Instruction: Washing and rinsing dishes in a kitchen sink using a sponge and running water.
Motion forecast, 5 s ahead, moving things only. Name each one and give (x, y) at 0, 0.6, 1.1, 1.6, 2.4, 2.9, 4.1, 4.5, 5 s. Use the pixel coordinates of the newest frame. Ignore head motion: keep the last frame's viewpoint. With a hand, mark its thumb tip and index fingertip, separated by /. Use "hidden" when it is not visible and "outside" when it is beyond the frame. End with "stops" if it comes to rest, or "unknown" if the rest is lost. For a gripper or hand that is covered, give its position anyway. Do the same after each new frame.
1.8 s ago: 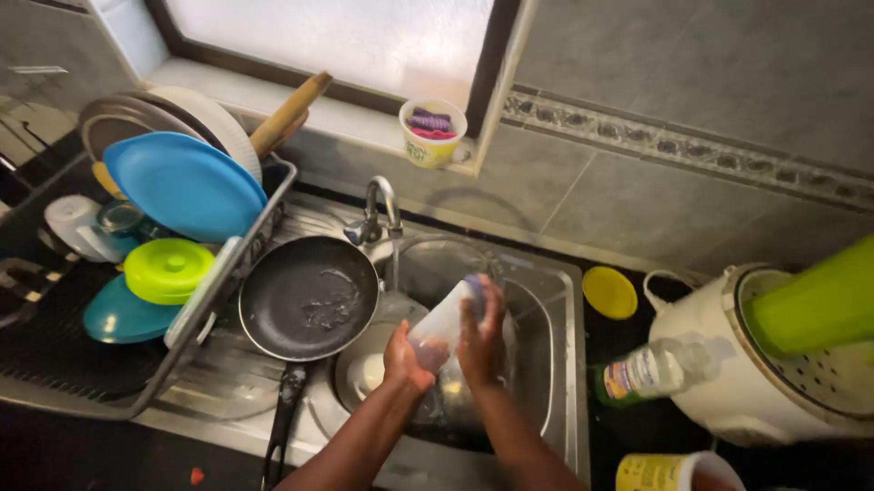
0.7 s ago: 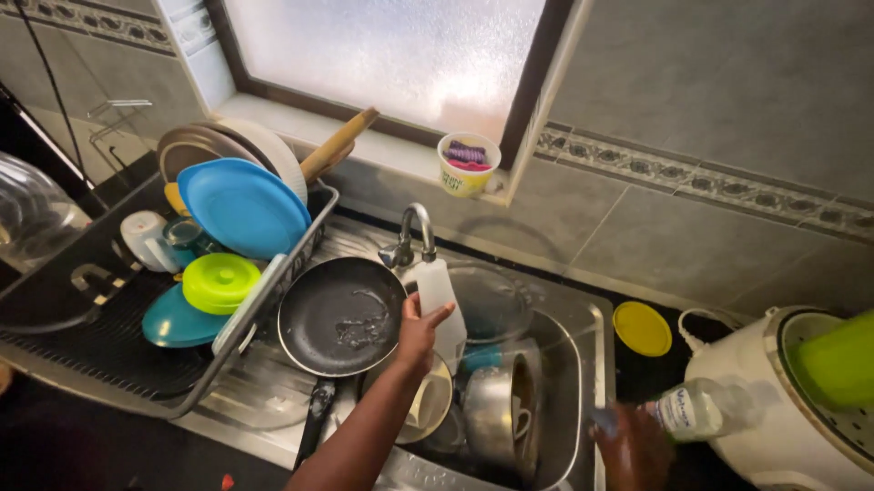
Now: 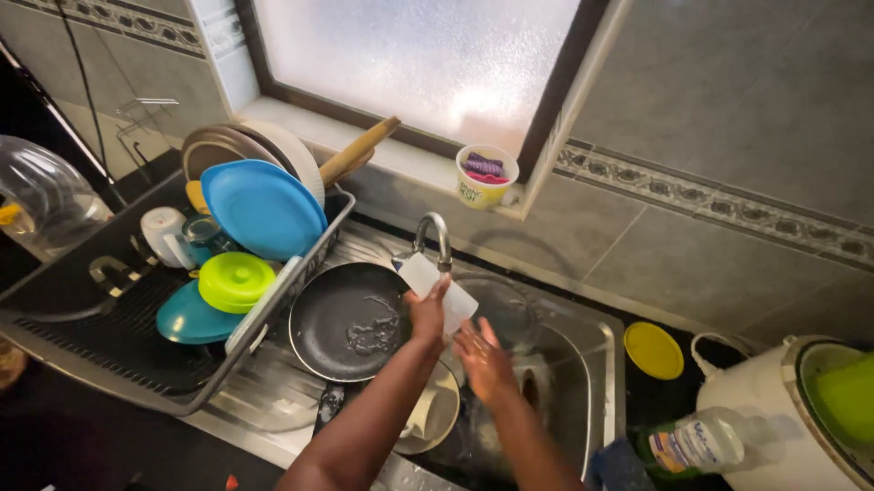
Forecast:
frosted white plastic tumbler: (438, 291) (433, 312) (459, 309) (456, 334) (450, 302) (458, 303) (465, 329) (444, 318) (438, 299)
left hand: (446, 278)/(427, 287) (422, 321)/(417, 317) (415, 285)/(405, 269) (398, 254)/(398, 254) (436, 266)/(445, 268) (439, 265)/(444, 269) (461, 280)/(455, 290) (419, 289)/(433, 297) (411, 258)/(421, 273)
right hand: (463, 345)/(485, 320) (456, 272)/(452, 262) (436, 315)/(467, 279) (469, 300)/(451, 307) (430, 319)/(454, 267) (451, 333)/(474, 285) (486, 324)/(463, 335) (444, 339)/(452, 305) (458, 330)/(455, 291)

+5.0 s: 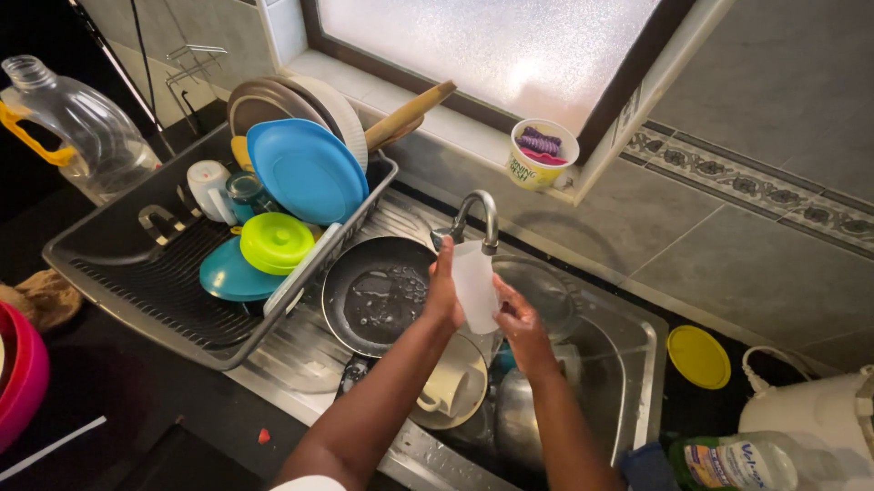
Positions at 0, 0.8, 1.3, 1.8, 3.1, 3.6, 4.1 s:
frosted white plastic tumbler: (474, 286) (493, 312) (470, 273) (493, 294) (114, 134) hidden hidden
left hand: (450, 241)/(458, 257) (480, 277)/(481, 280) (470, 295)/(457, 266) (472, 342)/(469, 299) (153, 193)/(144, 180) unknown
right hand: (491, 321)/(492, 279) (508, 322)/(490, 327) (484, 290)/(479, 273) (484, 325)/(496, 300) (606, 387)/(591, 359) outside/(654, 475) (606, 430)/(594, 418)

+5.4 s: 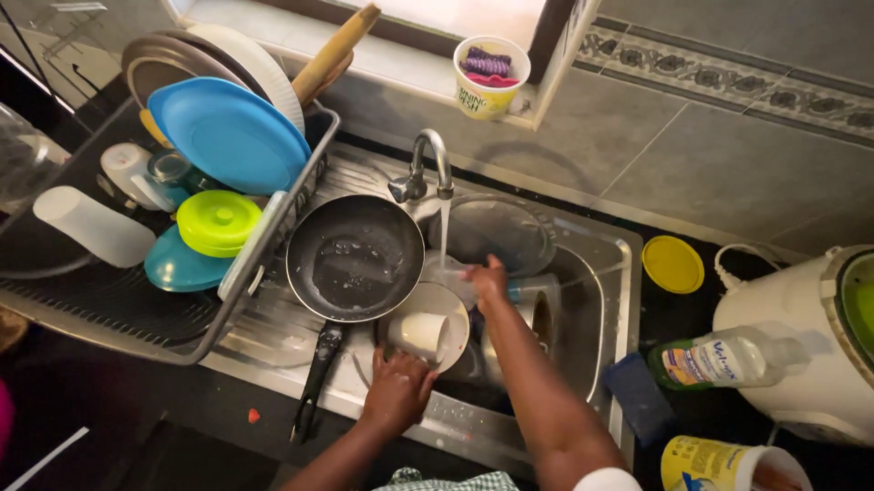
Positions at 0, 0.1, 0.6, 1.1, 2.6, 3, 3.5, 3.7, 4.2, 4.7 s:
blue scouring sponge: (638, 397) (638, 397) (638, 397) (638, 397) (492, 259) (458, 259) (494, 273) (492, 280) (488, 298) (483, 319)
clear drinking glass: (451, 278) (456, 273) (439, 252) (453, 255) (463, 256) (440, 252) (484, 256) (486, 263) (482, 271) (474, 277)
left hand: (435, 376)/(426, 375) (435, 376)/(425, 377) (431, 346)/(424, 328) (420, 264)/(445, 261) (434, 236)/(444, 249) (436, 241)/(445, 235) (496, 269)/(482, 254) (512, 255)/(480, 253) (497, 245)/(481, 249) (462, 240)/(463, 248)
right hand: (464, 273)/(491, 259) (478, 263)/(505, 252) (464, 255)/(477, 224) (480, 279)/(472, 272) (485, 281)/(492, 264) (450, 288)/(439, 283) (474, 277)/(476, 256) (480, 274)/(477, 257) (468, 297)/(477, 280) (471, 339)/(472, 289)

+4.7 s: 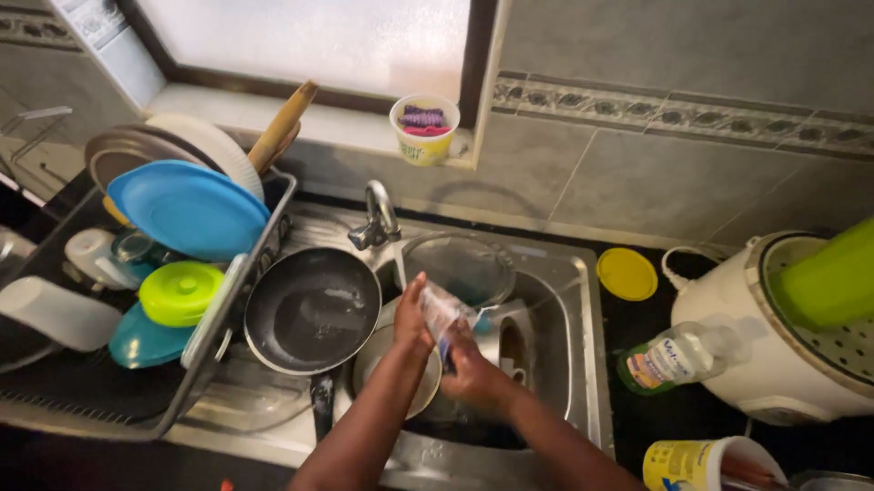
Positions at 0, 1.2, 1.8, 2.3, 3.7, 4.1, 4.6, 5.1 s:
blue scouring sponge: (448, 349) (491, 331) (463, 333) (459, 331) (453, 321) (438, 352) (453, 318) (425, 360)
clear drinking glass: (442, 311) (454, 305) (442, 324) (432, 324) (449, 340) (447, 358) (448, 343) (442, 341)
left hand: (427, 277)/(430, 285) (431, 278)/(436, 273) (420, 282)/(425, 284) (404, 294)/(426, 277) (447, 310)/(456, 289) (438, 299)/(469, 302) (432, 307)/(457, 301) (432, 315)/(455, 293)
right hand: (443, 372)/(438, 323) (418, 337)/(422, 327) (434, 351)/(423, 323) (462, 300)/(450, 307) (450, 308)/(479, 267) (439, 332)/(432, 313) (468, 306)/(458, 274) (452, 330)/(441, 298)

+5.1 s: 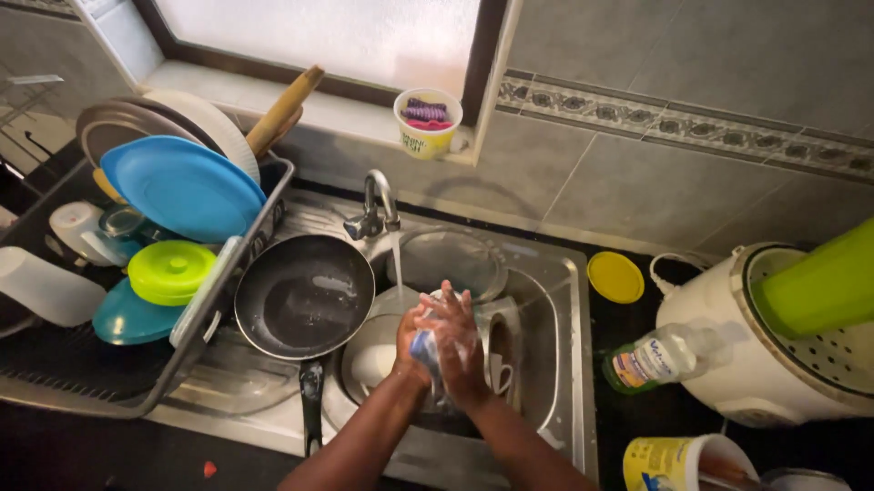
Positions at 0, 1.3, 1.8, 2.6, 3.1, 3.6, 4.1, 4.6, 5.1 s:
blue scouring sponge: (425, 351) (437, 286) (492, 299) (469, 310) (467, 280) (483, 287) (580, 422) (600, 416) hidden
clear drinking glass: (436, 334) (430, 310) (454, 313) (455, 296) (435, 299) (413, 284) (406, 281) (400, 258) (373, 275)
left hand: (426, 308)/(451, 287) (449, 346)/(436, 322) (467, 325)/(467, 318) (420, 299)/(444, 310) (407, 299)/(408, 300) (399, 270)/(399, 277) (425, 288)/(391, 266) (395, 244)/(366, 244) (374, 268)/(343, 279)
right hand: (449, 323)/(438, 291) (439, 301)/(440, 285) (492, 288)/(479, 281) (447, 285)/(476, 271) (453, 248)/(458, 271) (472, 294)/(479, 280) (593, 391)/(594, 373) (437, 290)/(445, 276) (406, 236)/(396, 239)

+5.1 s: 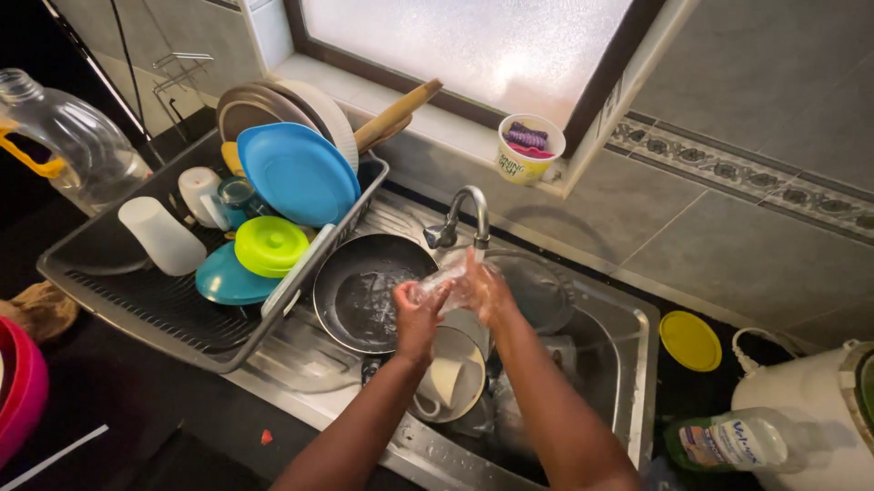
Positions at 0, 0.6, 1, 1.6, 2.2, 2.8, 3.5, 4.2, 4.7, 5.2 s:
clear drinking glass: (442, 286) (452, 285) (464, 289) (464, 312) (474, 294) (471, 302) (466, 286) (496, 322) (404, 330) (129, 186)
left hand: (449, 281)/(415, 285) (437, 288)/(435, 296) (452, 298)/(453, 295) (404, 356)/(405, 350) (316, 379)/(326, 374) (302, 367)/(313, 367) (309, 368)/(318, 368) (354, 387)/(355, 365) (387, 360)/(380, 306) (154, 177)/(100, 145)
right hand: (479, 255)/(467, 256) (483, 239)/(464, 249) (466, 273)/(461, 256) (478, 290)/(461, 289) (469, 295)/(502, 266) (492, 282)/(469, 287) (473, 294)/(498, 265) (516, 312)/(470, 312) (461, 322)/(435, 314) unknown

